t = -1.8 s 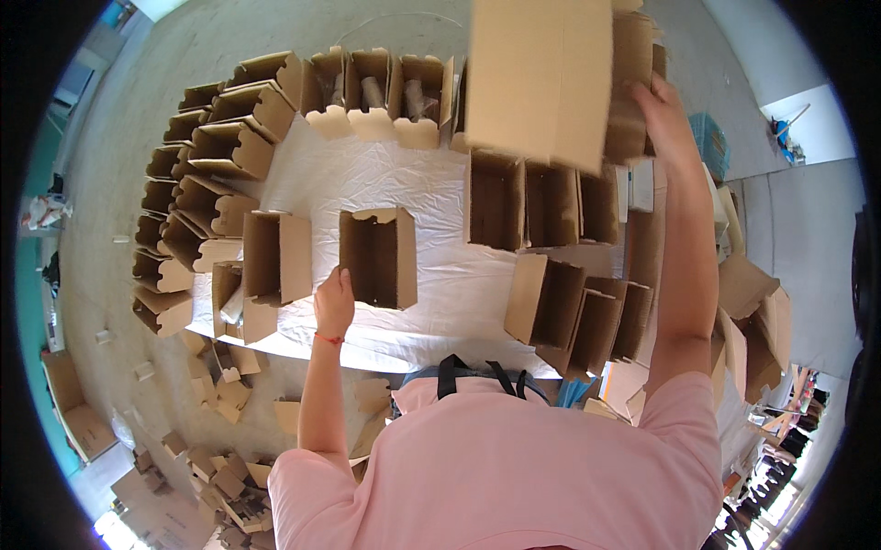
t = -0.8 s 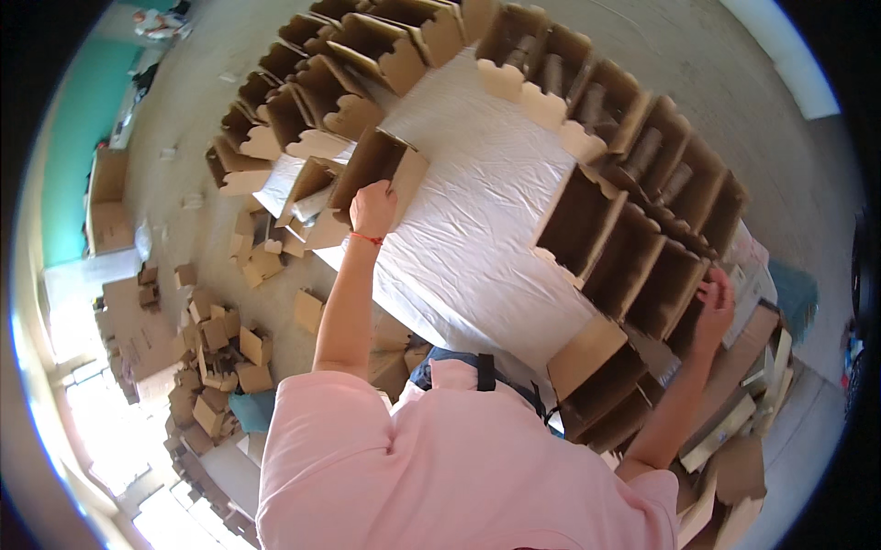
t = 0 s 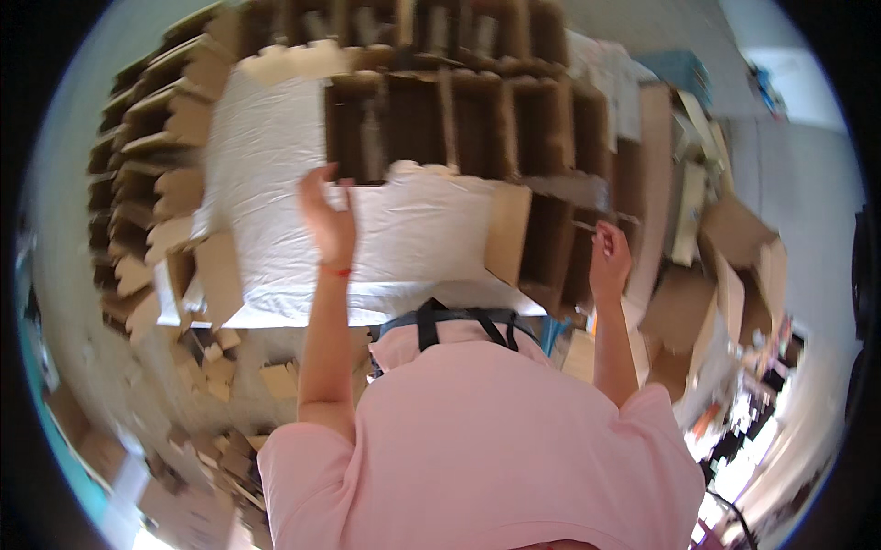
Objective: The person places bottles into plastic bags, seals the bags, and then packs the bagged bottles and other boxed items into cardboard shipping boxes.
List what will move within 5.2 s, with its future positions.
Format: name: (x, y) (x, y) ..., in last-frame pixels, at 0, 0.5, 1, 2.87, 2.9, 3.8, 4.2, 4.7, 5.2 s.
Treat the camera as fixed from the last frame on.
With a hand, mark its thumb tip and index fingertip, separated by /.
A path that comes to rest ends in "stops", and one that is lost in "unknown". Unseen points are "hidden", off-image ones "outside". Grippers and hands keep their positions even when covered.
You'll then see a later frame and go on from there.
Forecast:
small cardboard box with bagged bottle: (355, 131) (354, 126) (230, 136) (214, 116) stops
small cardboard box with side flap: (530, 245) (530, 245) (531, 235) (267, 146) stops
small scalloped-flap cardboard box: (622, 254) (622, 254) (622, 254) (622, 254) (622, 254) (588, 225) (631, 276) (554, 210) (614, 226)
small cardboard box with white item: (200, 279) (200, 279) (200, 279) (205, 215) stops
large cardboard shipping carton: (677, 327) (677, 327) (677, 327) (677, 327) (677, 327) (677, 327) (677, 327) (705, 359) (700, 347)
left hand: (350, 178)/(335, 165) (329, 165)/(325, 173) (208, 174)/(211, 179) (220, 222)/(219, 230) (222, 218)/(221, 224) (374, 271)/(378, 251) (582, 282)/(599, 263) (557, 270)/(556, 260) (611, 257)/(605, 255)
right hand: (598, 236)/(599, 225) (557, 263)/(571, 248) (549, 259)/(553, 253) (368, 214)/(360, 197) (373, 217)/(364, 200) (560, 255)/(561, 256) (686, 361)/(711, 352) (679, 388)/(692, 380) (678, 387)/(690, 380)

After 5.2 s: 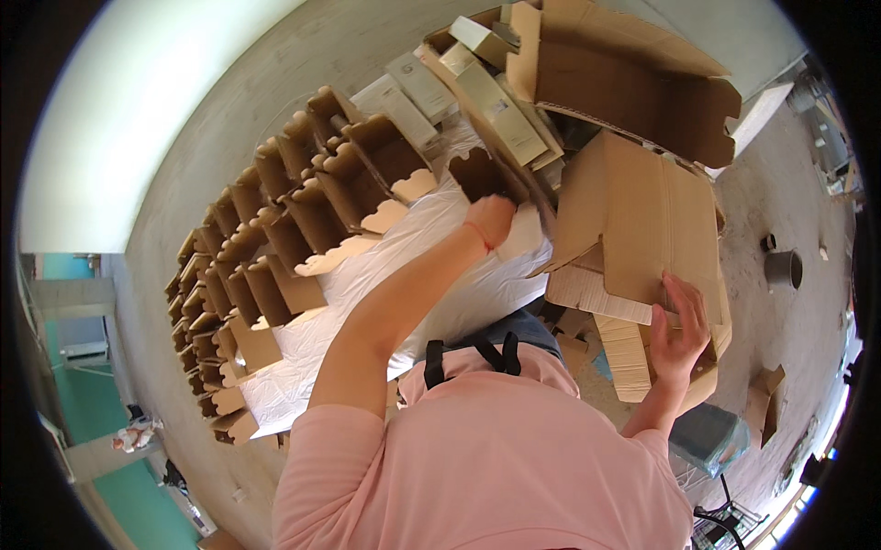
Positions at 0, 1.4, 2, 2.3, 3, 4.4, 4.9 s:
small scalloped-flap cardboard box: (489, 190) (467, 162) stops
large cardboard shipping carton: (636, 227) (598, 195) (374, 314) (358, 309) stops
large cardboard shipping carton: (626, 80) (285, 198) (294, 386) (300, 359) (312, 365) stops
left hand: (504, 217)/(502, 220) (213, 302)/(213, 282) (336, 440)/(341, 437) (349, 399)/(361, 397) (337, 433)/(342, 428) (457, 343)/(441, 336) (382, 352)/(361, 349)
right hand: (654, 304)/(665, 281) (741, 240)/(741, 220) (422, 269)/(441, 260) (410, 302)/(423, 296) (524, 381)/(532, 361) (522, 309)/(518, 301) (627, 245)/(629, 217)

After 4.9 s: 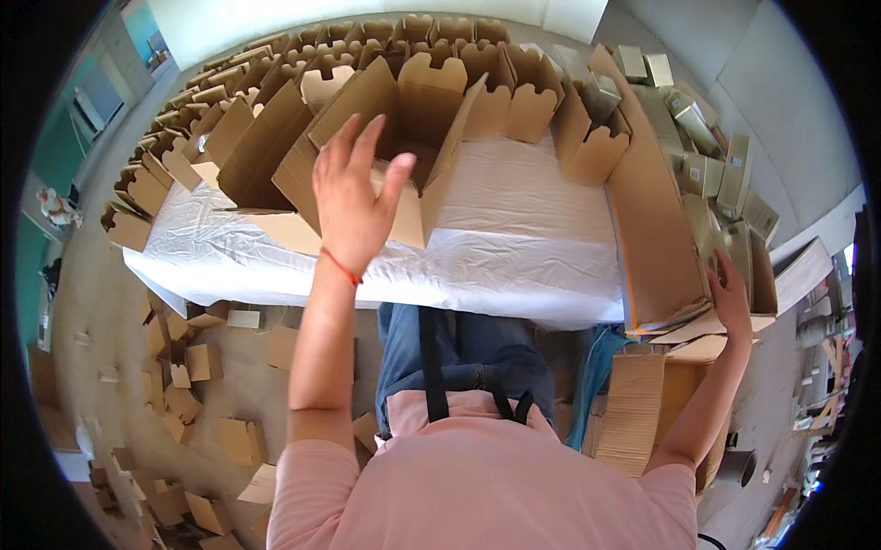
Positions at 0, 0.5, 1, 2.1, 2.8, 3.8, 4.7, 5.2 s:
large cardboard shipping carton: (399, 144) (462, 171) (478, 158) (480, 218) (493, 219) (498, 209) (482, 223) (484, 224)
gold product box: (705, 234) (704, 225) (603, 77) (484, 208) stops
gold product box: hidden hidden hidden (704, 216) (711, 161) (504, 218) (487, 236) (487, 236)
gold product box: hidden hidden hidden (697, 157) hidden hidden hidden (697, 210)
left hand: (408, 170)/(390, 141) (388, 215)/(377, 194) (403, 172)/(387, 192) (401, 232)/(400, 227) (409, 238)/(406, 238) (424, 233)/(417, 246) (393, 240)/(393, 231) (395, 236)/(395, 252)
right hand: (709, 273)/(717, 247) (722, 262)/(733, 219) (677, 131)/(674, 67) (556, 174)/(570, 165) (712, 174)/(722, 135) (560, 192)/(563, 186) (662, 186)/(662, 166) (701, 243)/(726, 205)

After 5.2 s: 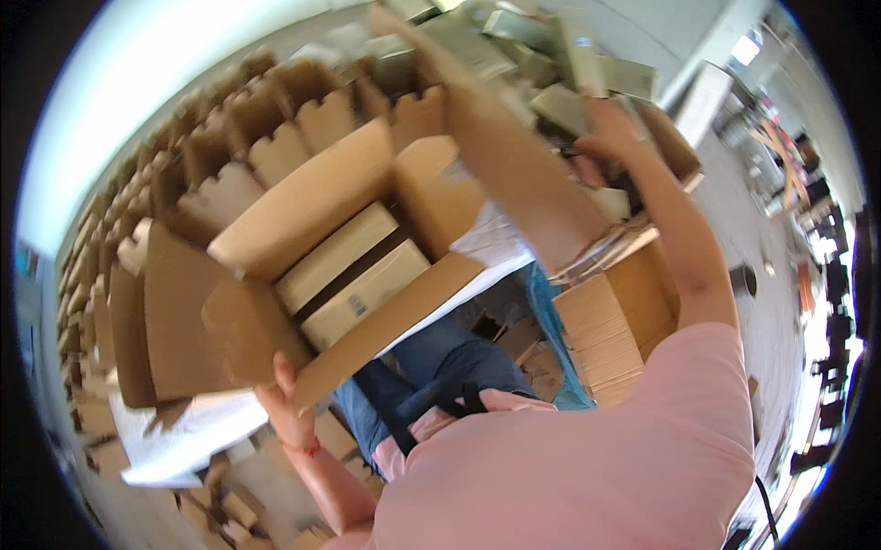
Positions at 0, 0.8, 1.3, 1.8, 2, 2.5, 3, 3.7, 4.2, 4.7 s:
large cardboard shipping carton: (351, 268) (333, 246) (337, 249) (328, 247) (337, 240) (345, 257) (346, 251) (344, 266) (356, 239) (353, 302)
gold product box: (564, 110) (315, 245) (318, 245) (306, 254) (304, 242) (332, 244) stops
gold product box: (584, 58) (584, 58) (584, 58) (584, 58) (584, 58) (581, 69) outside (354, 313) stops
left hand: (277, 352)/(289, 360) (276, 331)/(285, 339) (277, 331)/(288, 343) (276, 334)/(291, 348) (282, 336)/(291, 347) (276, 354)/(297, 380) (275, 350)/(292, 365) (328, 374)/(258, 316) (346, 346)/(266, 270) (374, 479)/(255, 404)
right hand: (585, 143)/(594, 89) (370, 235)/(332, 218) (378, 242)/(320, 228) (357, 238)/(307, 219) (349, 230)/(322, 216) (576, 67)/(596, 62) (539, 34)/(538, 10) (432, 193)/(414, 155) (480, 211)/(460, 197) (474, 258)/(450, 244)

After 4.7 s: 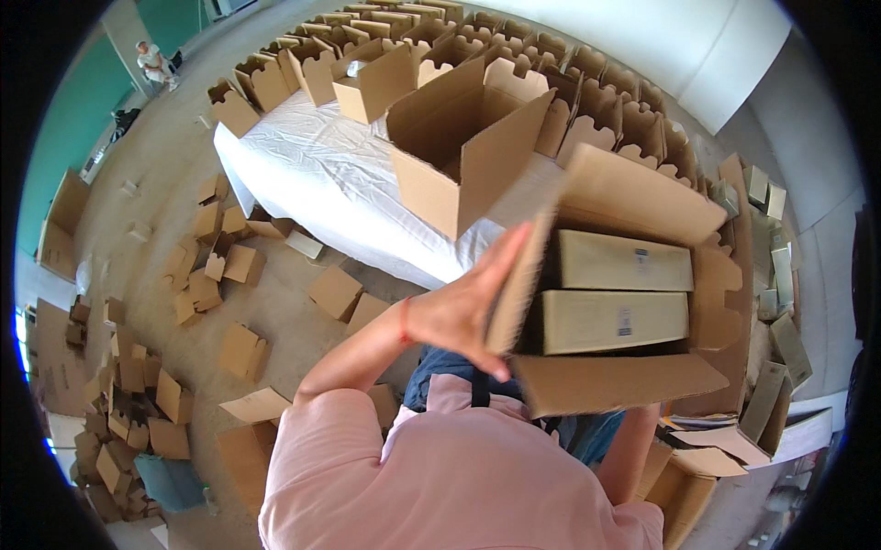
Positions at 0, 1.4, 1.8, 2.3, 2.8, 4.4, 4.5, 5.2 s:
large cardboard shipping carton: (619, 286) (327, 126) stops
large cardboard shipping carton: (465, 144) (483, 144) (589, 209) (600, 226) (604, 255) stops
gold product box: (762, 251) (762, 251) (762, 251) (762, 251) (754, 242) (603, 240) stops
gold product box: (790, 349) (790, 349) (790, 349) (790, 349) (790, 349) (790, 349) (790, 349) (777, 275)
left hand: (494, 383)/(520, 246) (357, 219)/(322, 205) (510, 202)/(501, 178) (537, 201)/(547, 180) (581, 284)/(593, 204) (588, 275)/(596, 184) stops
right hand: (653, 352)/(646, 330) (535, 170)/(534, 159) (609, 284)/(612, 267) (643, 318)/(655, 291) (753, 264)/(758, 281) (781, 295)/(787, 300) (782, 329)/(791, 334) (780, 313)/(799, 281)

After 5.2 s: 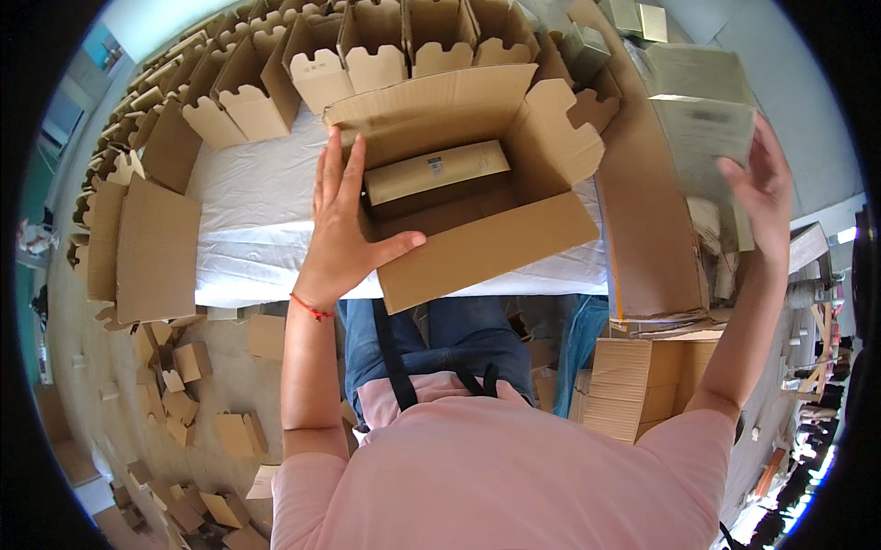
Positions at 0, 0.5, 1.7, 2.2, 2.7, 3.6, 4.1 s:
gold product box: (702, 117) (421, 186) (467, 208) stops
gold product box: hidden hidden hidden hidden (727, 119) (714, 65) (443, 145)
left hand: (424, 236)/(370, 133) (438, 240)/(361, 131) (432, 241)/(380, 142) (423, 234)/(381, 142) (418, 234)/(380, 135) (416, 235)/(364, 137) (429, 231)/(341, 133)
right hand: (726, 166)/(738, 114) (469, 200)/(452, 160) (557, 119)/(562, 109) (555, 167)/(559, 165) (727, 164)/(743, 159) (723, 121)/(739, 76) (499, 153)/(455, 108)

